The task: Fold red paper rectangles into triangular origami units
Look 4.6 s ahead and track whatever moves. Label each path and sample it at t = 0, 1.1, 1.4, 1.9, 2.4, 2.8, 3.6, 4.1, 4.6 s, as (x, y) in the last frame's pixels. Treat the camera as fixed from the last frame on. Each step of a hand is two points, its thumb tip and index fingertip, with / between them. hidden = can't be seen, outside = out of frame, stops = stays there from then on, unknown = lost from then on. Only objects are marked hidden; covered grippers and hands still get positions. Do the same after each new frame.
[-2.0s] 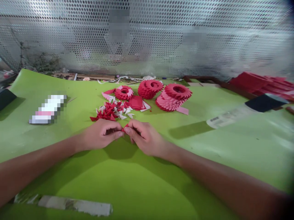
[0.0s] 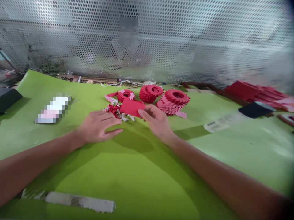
red paper rectangle: (132, 108) (128, 124) (127, 124) (125, 126) (126, 126) (126, 126) (129, 130) (128, 129) (132, 123)
left hand: (122, 129)/(119, 125) (122, 123)/(123, 123) (122, 123)/(122, 123) (123, 124)/(124, 125) (123, 125)/(125, 125) (122, 124)/(123, 125) (125, 129)/(126, 128) (123, 133)/(128, 128) (121, 123)/(122, 114)
right hand: (138, 110)/(141, 115) (129, 127)/(127, 127) (127, 126)/(124, 124) (128, 128)/(124, 126) (128, 127)/(125, 125) (127, 126)/(124, 125) (125, 134)/(128, 139) (125, 134)/(130, 140) (127, 126)/(130, 133)

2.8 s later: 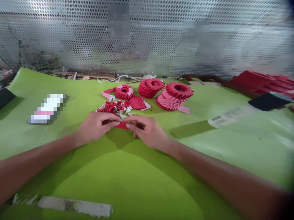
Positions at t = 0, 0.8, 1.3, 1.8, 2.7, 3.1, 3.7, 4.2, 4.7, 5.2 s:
red paper rectangle: (122, 125) (126, 129) (125, 128) (129, 121) (121, 114) (127, 124) (125, 128) (125, 128) (124, 134) (119, 139)
left hand: (119, 123)/(120, 123) (122, 128)/(124, 127) (120, 132)/(125, 126) (117, 121)/(118, 112) (115, 114)/(113, 122) (121, 124)/(117, 133) (120, 126)/(117, 130) (119, 129)/(118, 130) (115, 123)/(116, 125) (121, 129)/(120, 130)
right hand: (125, 125)/(121, 124) (122, 133)/(125, 138) (122, 133)/(128, 139) (124, 124)/(128, 131) (127, 122)/(130, 130) (125, 129)/(122, 125) (134, 114)/(127, 118) (127, 126)/(126, 130) (129, 132)/(120, 133) (123, 141)/(118, 140)

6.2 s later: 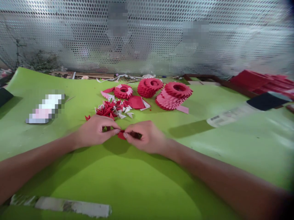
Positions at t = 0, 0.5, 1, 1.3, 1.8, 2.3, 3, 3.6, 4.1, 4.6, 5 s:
red paper rectangle: (122, 134) (122, 133) (122, 132) (123, 127) (123, 128) (123, 128) (122, 127) (122, 127) (122, 124) (121, 122) (120, 120)
left hand: (119, 130)/(121, 132) (120, 133)/(122, 133) (119, 129)/(121, 130) (121, 127)/(122, 128) (120, 128)/(122, 129) (120, 129)/(122, 130) (119, 126)/(121, 126) (119, 126)/(121, 127) (119, 123)/(120, 125) (118, 120)/(119, 122) (117, 119)/(117, 119)
right hand: (125, 134)/(128, 140) (126, 133)/(128, 139) (125, 132)/(125, 134) (125, 129)/(123, 129) (125, 129)/(124, 129) (125, 129)/(123, 130) (125, 125)/(123, 126) (125, 125)/(121, 127) (125, 125)/(121, 124) (126, 122)/(122, 121) (127, 122)/(122, 123)

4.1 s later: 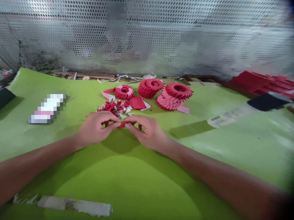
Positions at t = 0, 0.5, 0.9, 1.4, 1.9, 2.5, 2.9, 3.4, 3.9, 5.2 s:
left hand: (120, 123)/(121, 125) (119, 121)/(120, 123) (118, 119)/(118, 120) (122, 126)/(123, 126) (117, 123)/(120, 125) (120, 124)/(120, 125) (125, 130)/(119, 133) (116, 128)/(114, 128) (120, 133)/(120, 127) (119, 138)/(125, 129)
right hand: (125, 125)/(122, 124) (127, 122)/(123, 122) (128, 122)/(123, 123) (126, 127)/(123, 128) (126, 127)/(124, 129) (129, 120)/(125, 118) (123, 135)/(119, 128) (128, 128)/(124, 128) (128, 130)/(124, 130) (125, 124)/(129, 124)

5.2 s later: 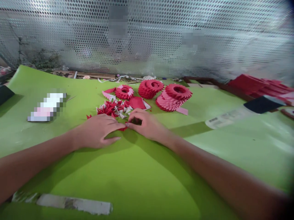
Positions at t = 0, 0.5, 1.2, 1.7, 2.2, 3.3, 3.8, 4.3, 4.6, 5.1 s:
red paper rectangle: (123, 128) (124, 127) (126, 124) (125, 125) (123, 116) (123, 132) (120, 131) (121, 132) (122, 132) (120, 128)
left hand: (120, 137)/(125, 129) (120, 139)/(124, 131) (121, 139)/(124, 132) (120, 139)/(124, 132) (118, 126)/(114, 129) (123, 130)/(120, 137) (121, 126)/(118, 134) (123, 125)/(118, 133) (124, 126)/(118, 134) (122, 122)/(118, 131)
right hand: (126, 124)/(129, 124) (126, 123)/(129, 123) (125, 125)/(127, 122) (127, 121)/(126, 119) (129, 120)/(132, 121) (129, 129)/(124, 130) (129, 134)/(121, 133) (126, 136)/(122, 128) (124, 126)/(131, 138) (123, 125)/(126, 131)

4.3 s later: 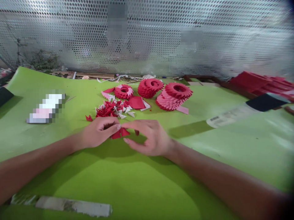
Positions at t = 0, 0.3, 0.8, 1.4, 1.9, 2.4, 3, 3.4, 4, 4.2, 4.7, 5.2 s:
left hand: (122, 125)/(117, 134) (123, 126)/(117, 135) (121, 123)/(116, 132) (121, 126)/(118, 136) (122, 130)/(118, 138) (119, 127)/(116, 136) (121, 128)/(120, 134) (120, 128)/(121, 133) (119, 127)/(116, 135) (118, 127)/(118, 132) (119, 130)/(119, 135) (121, 131)/(117, 137)
right hand: (125, 137)/(121, 129) (123, 126)/(131, 139) (121, 126)/(125, 132) (122, 130)/(124, 135) (123, 133)/(124, 137) (123, 130)/(123, 136) (122, 129)/(125, 133) (123, 130)/(125, 135) (123, 130)/(126, 135) stops

